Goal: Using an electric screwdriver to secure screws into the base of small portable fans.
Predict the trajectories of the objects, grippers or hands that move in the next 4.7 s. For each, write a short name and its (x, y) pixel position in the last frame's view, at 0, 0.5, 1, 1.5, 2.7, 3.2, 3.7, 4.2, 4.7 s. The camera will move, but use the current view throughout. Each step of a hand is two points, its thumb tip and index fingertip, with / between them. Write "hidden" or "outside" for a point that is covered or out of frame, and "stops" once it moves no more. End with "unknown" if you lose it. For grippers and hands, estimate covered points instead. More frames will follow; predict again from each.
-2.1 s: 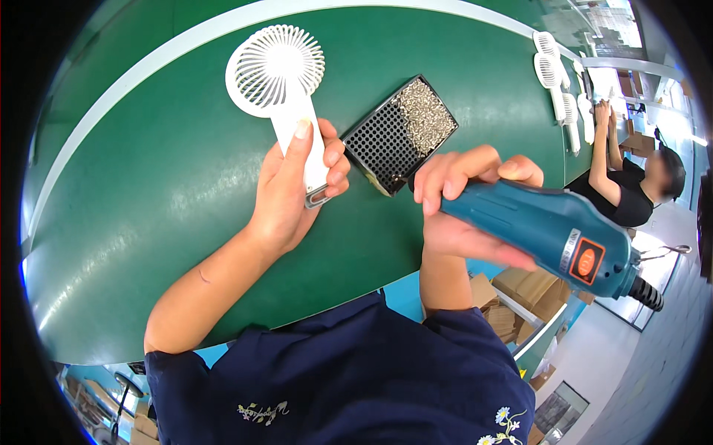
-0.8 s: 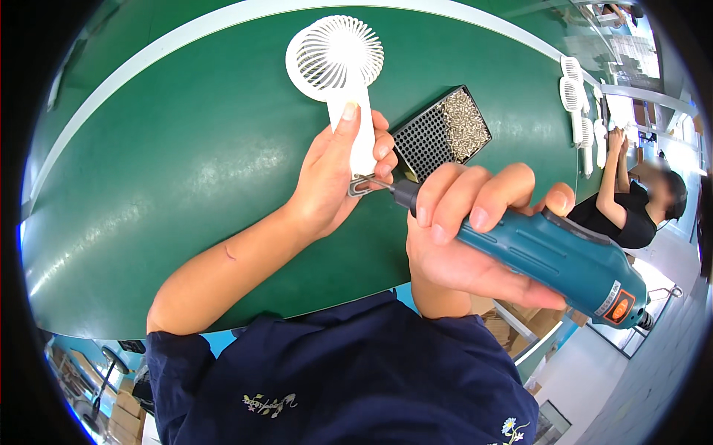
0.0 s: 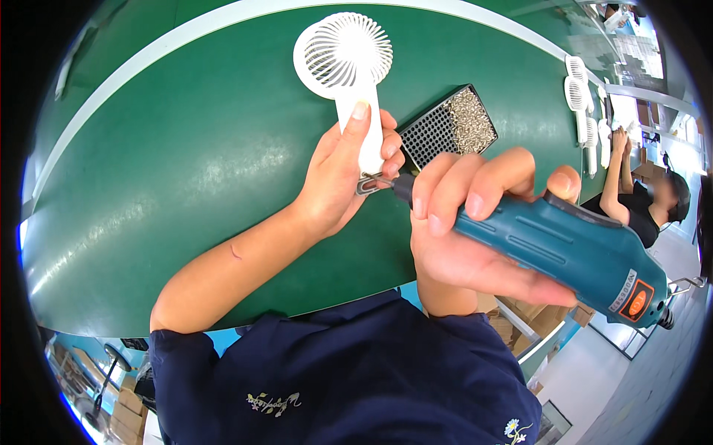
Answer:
teal electric screwdriver: (540, 245) (564, 252) (479, 179) (477, 181) (579, 203) (579, 212) (560, 246) (552, 219) (553, 209)
white handheld fan: (354, 95) (354, 93) (402, 81) (372, 45) (570, 149) (575, 143) stops
white handheld fan: hidden hidden hidden hidden hidden (112, 15) (309, 89) (348, 120) (346, 122)
left hand: (359, 98)/(393, 127) (357, 97)/(396, 123) (432, 101)/(447, 104) (413, 59)/(419, 83) (122, 59)/(103, 53) unknown
right hand: (572, 316)/(582, 181) (592, 309)/(594, 196) (455, 173)/(426, 181) (429, 165)/(419, 143) (571, 188)/(564, 191) (590, 214)/(579, 205) (559, 290)/(578, 198) (557, 268)/(564, 177) (563, 255)/(564, 170)

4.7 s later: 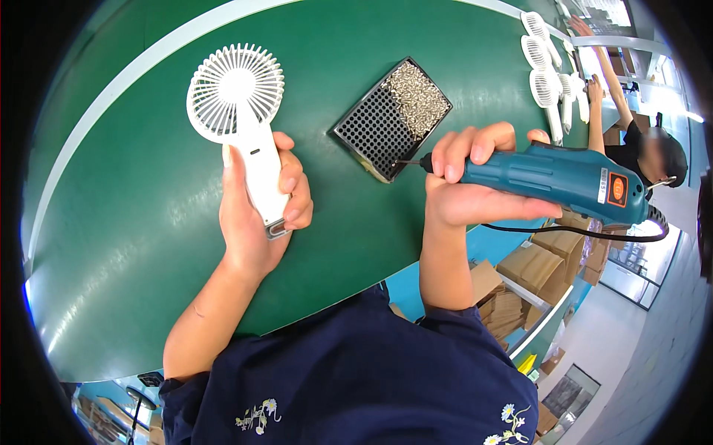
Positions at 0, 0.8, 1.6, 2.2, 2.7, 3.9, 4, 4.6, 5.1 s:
teal electric screwdriver: (537, 178) (540, 183) (506, 279) (497, 263) (528, 213) (523, 189) (523, 180) (516, 155) (513, 248)
white handheld fan: (250, 133) (248, 134) (250, 132) (253, 132) (261, 143) (285, 144) (283, 145) (292, 153) (249, 143)
left hand: (222, 142)/(287, 142) (223, 141)/(288, 139) (228, 135)/(291, 134) (236, 134)/(293, 132) (325, 192)/(309, 152) (348, 211)/(331, 177) (346, 212)/(330, 178) (345, 210)/(337, 181) (265, 144)/(297, 154)
right hand: (558, 230)/(541, 130) (552, 234)/(526, 125) (541, 332)/(567, 208) (536, 314)/(551, 190) (568, 264)/(570, 159) (575, 222)/(549, 137) (573, 215)/(543, 133) (572, 182)/(518, 102) (544, 300)/(543, 173)

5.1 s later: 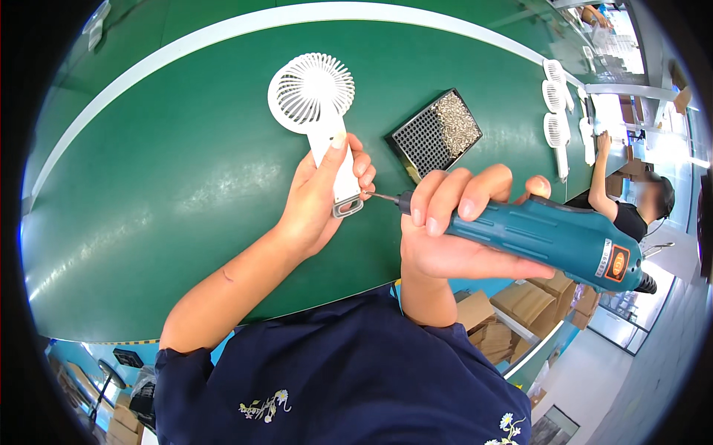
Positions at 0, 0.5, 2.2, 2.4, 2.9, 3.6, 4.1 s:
teal electric screwdriver: (529, 235) (520, 226) (554, 216) (541, 238) (504, 216) (531, 248) (430, 186)
left hand: (338, 132)/(360, 148) (339, 133)/(358, 150) (330, 133)/(355, 147) (324, 128)/(359, 146) (325, 126)/(359, 149) (320, 124)/(359, 141) (347, 139)/(367, 144)
right hand: (550, 284)/(552, 177) (534, 282)/(514, 166) (568, 254)/(558, 168) (572, 284)/(574, 189) (544, 263)/(518, 152) (557, 298)/(546, 188) (384, 211)/(375, 204)

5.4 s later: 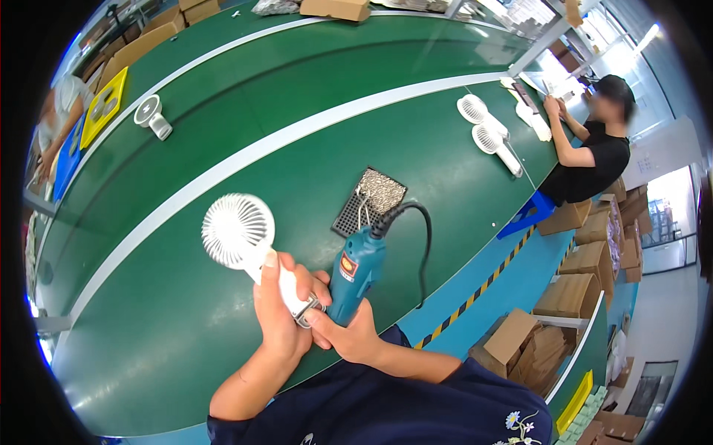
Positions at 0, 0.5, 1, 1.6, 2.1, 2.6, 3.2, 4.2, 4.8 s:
teal electric screwdriver: (352, 280) (422, 250) (515, 174) (524, 174) (529, 175) (516, 200) (389, 215) (466, 164) (461, 179)
white handheld fan: (261, 259) (327, 206) (477, 146) (496, 126) (514, 130) (497, 112) (497, 112) hidden hidden
white handheld fan: (153, 117) (153, 117) (153, 117) (153, 117) (192, 93) (270, 198) (278, 209) (287, 207) (286, 212)
left hand: (259, 247)/(284, 261) (366, 222)/(374, 213) (245, 208)/(238, 193) (200, 150)/(181, 138) (208, 100)/(173, 103) (277, 208)/(287, 198) (302, 215)/(300, 216) (299, 217)/(310, 212) (321, 231)/(316, 216)
right hand: (311, 308)/(315, 305) (380, 261)/(383, 253) (500, 171)/(497, 175) (513, 150)/(510, 153) (533, 151)/(527, 160) (549, 209)/(514, 167) (405, 233)/(401, 200) (498, 175)/(447, 134) (507, 202)/(450, 139)

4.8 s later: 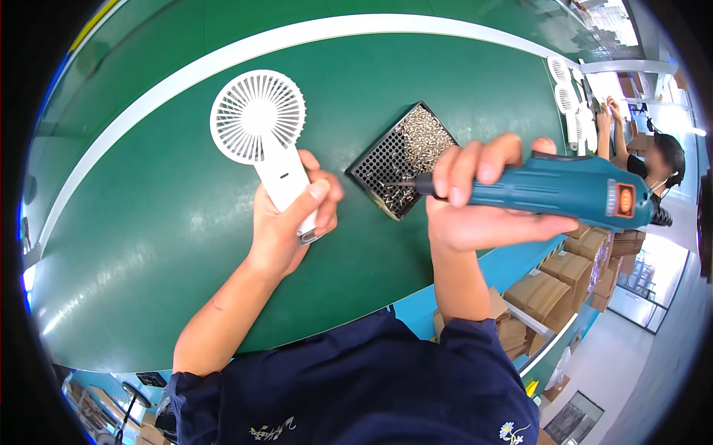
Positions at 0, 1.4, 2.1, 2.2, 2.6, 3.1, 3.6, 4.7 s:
teal electric screwdriver: (540, 189) (500, 165) (524, 232) (502, 258) (476, 293) (465, 296) (547, 220) (523, 184)
white handheld fan: (275, 156) (263, 189) (216, 185) (212, 192) (223, 197) (220, 201) (237, 192) (259, 184)
left hand: (322, 185)/(318, 159) (366, 165)/(345, 157) (288, 167)/(313, 165) (270, 165)/(305, 171) (270, 158)/(309, 175) (268, 160)/(309, 175) (271, 161)/(308, 174) (351, 211)/(333, 176)
right hand: (574, 243)/(554, 135) (570, 188)/(530, 133) (569, 266)/(538, 181) (554, 304)/(541, 199) (534, 340)/(501, 236) (524, 349)/(463, 238) (585, 279)/(580, 166) (576, 208)/(550, 131)

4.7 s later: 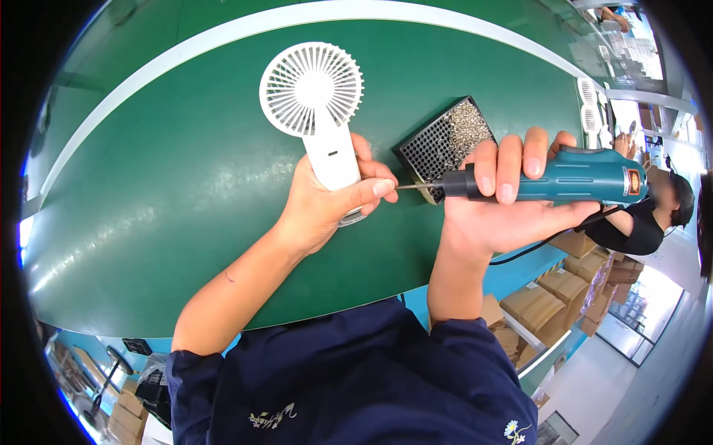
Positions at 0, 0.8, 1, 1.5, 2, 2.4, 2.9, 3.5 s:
teal electric screwdriver: (551, 180) (552, 197) (550, 211) (538, 226) (554, 257) (443, 202) (396, 192) (366, 188)
white handheld fan: (325, 131) (321, 125) (319, 126) (321, 127) (312, 122) (302, 126) (241, 109) (237, 117)
left hand: (388, 186)/(372, 151) (352, 133)/(365, 144) (345, 127)/(360, 146) (348, 130)/(360, 148) (322, 121)/(349, 138) (341, 126)/(365, 144) (246, 100)/(282, 136) (239, 109)/(278, 139)
right hand: (596, 210)/(581, 135) (590, 240)/(581, 147) (591, 256)/(575, 152) (568, 281)/(550, 160) (557, 288)/(524, 181) (391, 212)/(384, 196) (354, 188)/(352, 185) (313, 202)/(329, 164)

